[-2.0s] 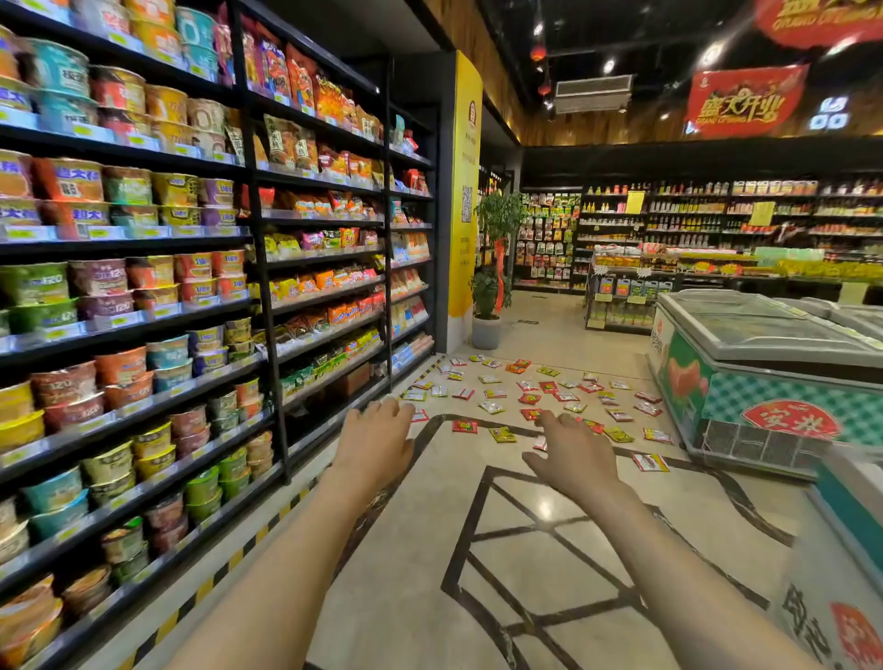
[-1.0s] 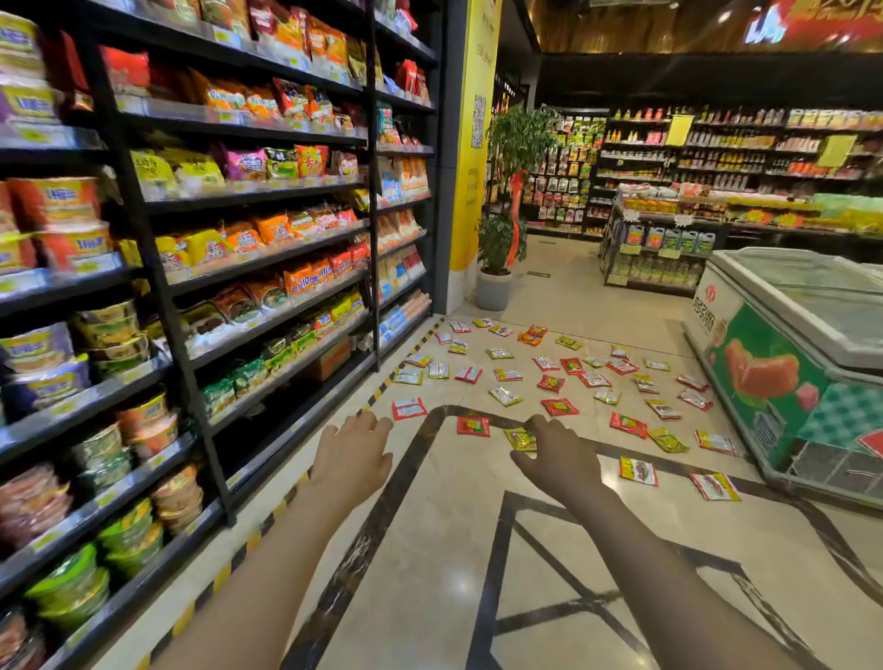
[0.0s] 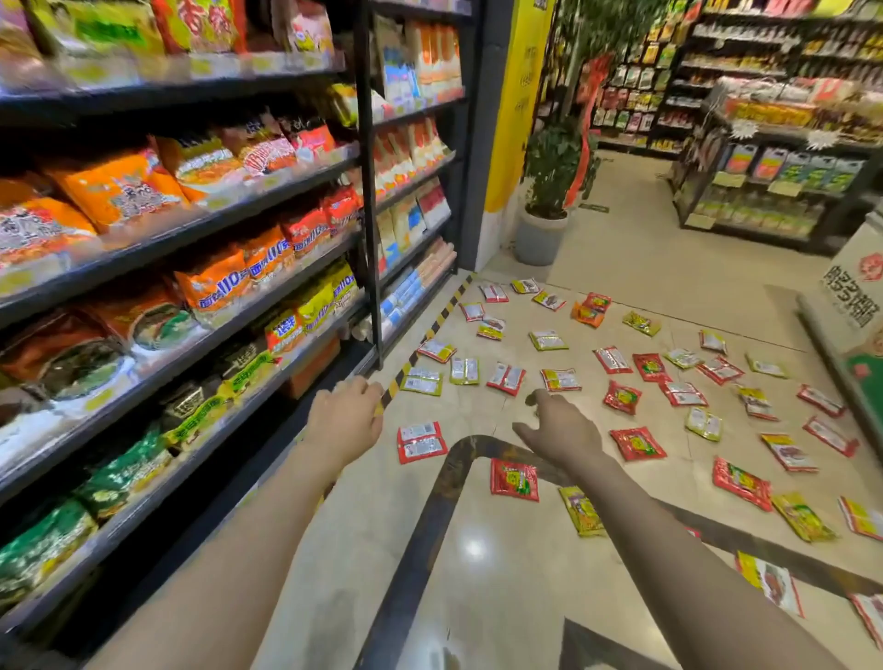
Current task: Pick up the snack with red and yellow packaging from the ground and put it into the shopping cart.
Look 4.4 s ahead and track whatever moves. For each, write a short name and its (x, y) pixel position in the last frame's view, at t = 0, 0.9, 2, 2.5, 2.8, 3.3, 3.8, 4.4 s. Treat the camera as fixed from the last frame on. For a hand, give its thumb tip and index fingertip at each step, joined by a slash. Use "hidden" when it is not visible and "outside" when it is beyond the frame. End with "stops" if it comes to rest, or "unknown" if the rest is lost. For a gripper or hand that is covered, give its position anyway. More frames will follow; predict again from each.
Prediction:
red snack packet with white back label: (421, 442) (421, 442) (429, 422) (453, 399) (452, 399) (463, 383) (502, 303) (478, 148)
yellow-green snack packet with white back label: (421, 381) (421, 381) (421, 381) (421, 381) (423, 388) (431, 382) (455, 300) (423, 169)
left hand: (382, 404)/(381, 384) (415, 319)/(413, 319) (414, 427)/(418, 407) (422, 376)/(425, 368) (426, 379)/(425, 368) (433, 370)/(429, 370) (453, 293)/(452, 288) (411, 146)/(410, 151)
right hand: (514, 420)/(528, 397) (459, 340)/(464, 334) (436, 416)/(439, 407) (452, 396)/(465, 398) (449, 392)/(462, 398) (464, 383)/(464, 379) (498, 302)/(507, 301) (485, 156)/(484, 143)

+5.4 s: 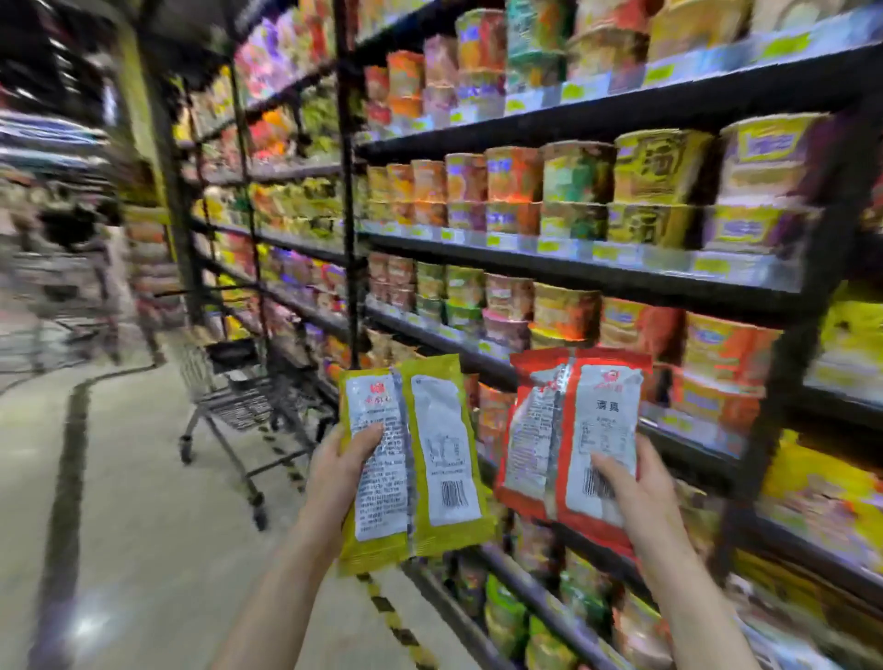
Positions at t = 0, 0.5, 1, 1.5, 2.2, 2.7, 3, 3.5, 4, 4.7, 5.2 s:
red snack packet with white back label: (573, 442) (346, 354) (305, 346) (297, 339) (272, 345) (260, 384) (262, 395) (266, 393) (266, 393) hidden hidden
yellow-green snack packet with white back label: (411, 460) (208, 392) (227, 357) (247, 341) (241, 346) (231, 380) (230, 394) (225, 386) (225, 386) hidden hidden
left hand: (380, 428)/(387, 420) (188, 369)/(188, 367) (215, 343)/(215, 343) (238, 331)/(230, 334) (237, 341)/(229, 346) (225, 374)/(220, 385) (222, 390)/(218, 399) (222, 385)/(214, 387) (252, 338)/(252, 334) (302, 330)/(312, 319) (307, 374)/(318, 367)
right hand: (592, 461)/(596, 435) (355, 357)/(356, 347) (311, 345)/(316, 341) (301, 337)/(303, 335) (272, 339)/(278, 342) (264, 379)/(268, 382) (269, 388)/(273, 391) (269, 372)/(271, 372) (280, 329)/(280, 327) (315, 338)/(326, 327) (283, 398)/(295, 392)

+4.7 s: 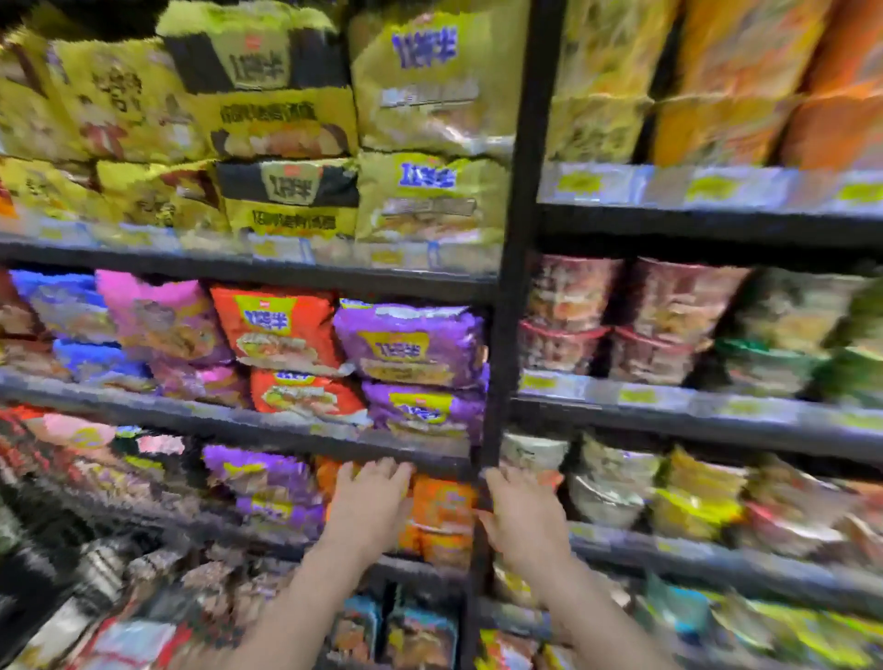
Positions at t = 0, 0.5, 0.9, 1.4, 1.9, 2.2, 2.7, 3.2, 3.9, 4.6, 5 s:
left hand: (391, 546)/(397, 492) outside unknown
right hand: (480, 559)/(487, 509) outside unknown

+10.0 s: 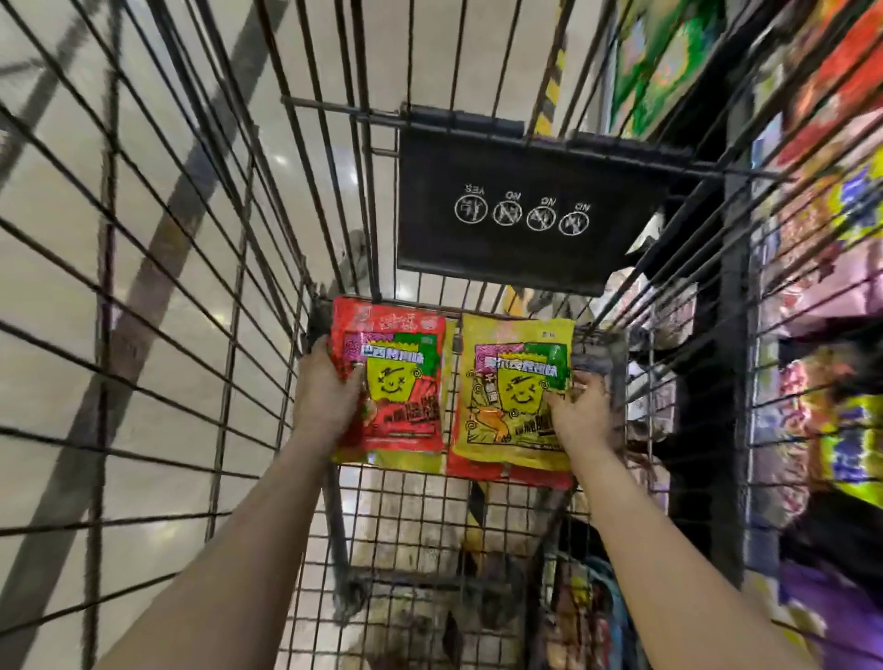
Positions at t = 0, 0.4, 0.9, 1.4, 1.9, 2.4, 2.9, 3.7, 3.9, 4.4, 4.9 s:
red snack packet with yellow cartoon face: (390, 380) (362, 388) (362, 388) (362, 388) hidden hidden hidden hidden hidden hidden hidden
yellow snack packet with cartoon face: (513, 392) (518, 412) (518, 412) (518, 412) hidden hidden hidden hidden hidden hidden hidden
left hand: (365, 368)/(335, 341) (390, 388)/(375, 345) unknown
right hand: (547, 393)/(573, 378) (605, 419)/(619, 385) unknown

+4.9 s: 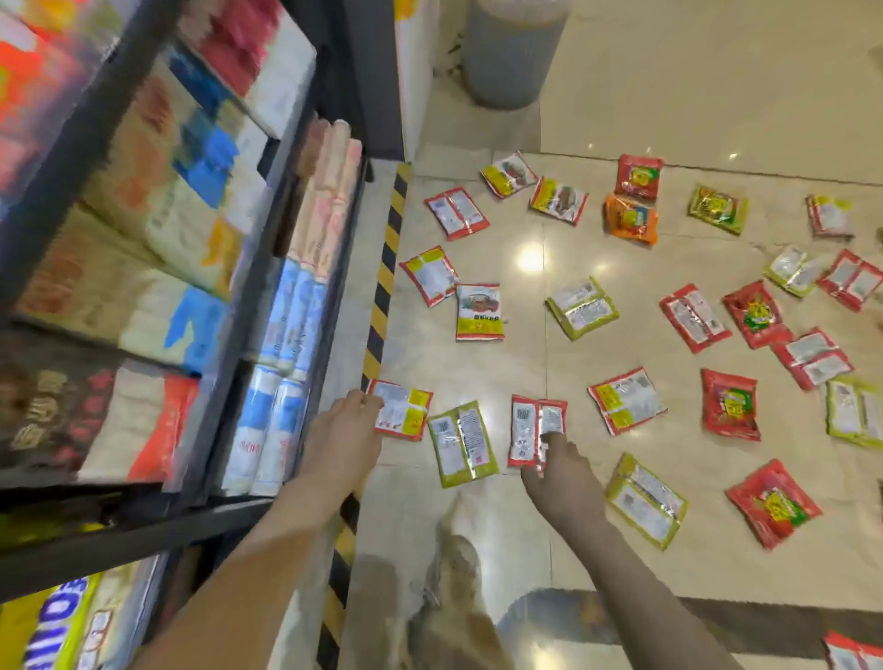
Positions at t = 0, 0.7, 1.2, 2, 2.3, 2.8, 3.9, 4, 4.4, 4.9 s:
red, yellow and white snack packet: (399, 410) (398, 410) (412, 400) (435, 338) (469, 256) outside hidden hidden hidden hidden
yellow-green snack packet with white back label: (462, 443) (458, 440) (469, 407) (509, 354) (582, 270) outside hidden hidden hidden hidden
left hand: (360, 455)/(369, 428) (405, 416)/(414, 379) (417, 381)/(396, 367) (425, 320)/(426, 310) (458, 234)/(459, 220) outside unknown
right hand: (525, 463)/(542, 446) (444, 436)/(481, 414) (465, 398)/(500, 398) (519, 347)/(517, 335) (596, 261)/(595, 245) outside unknown

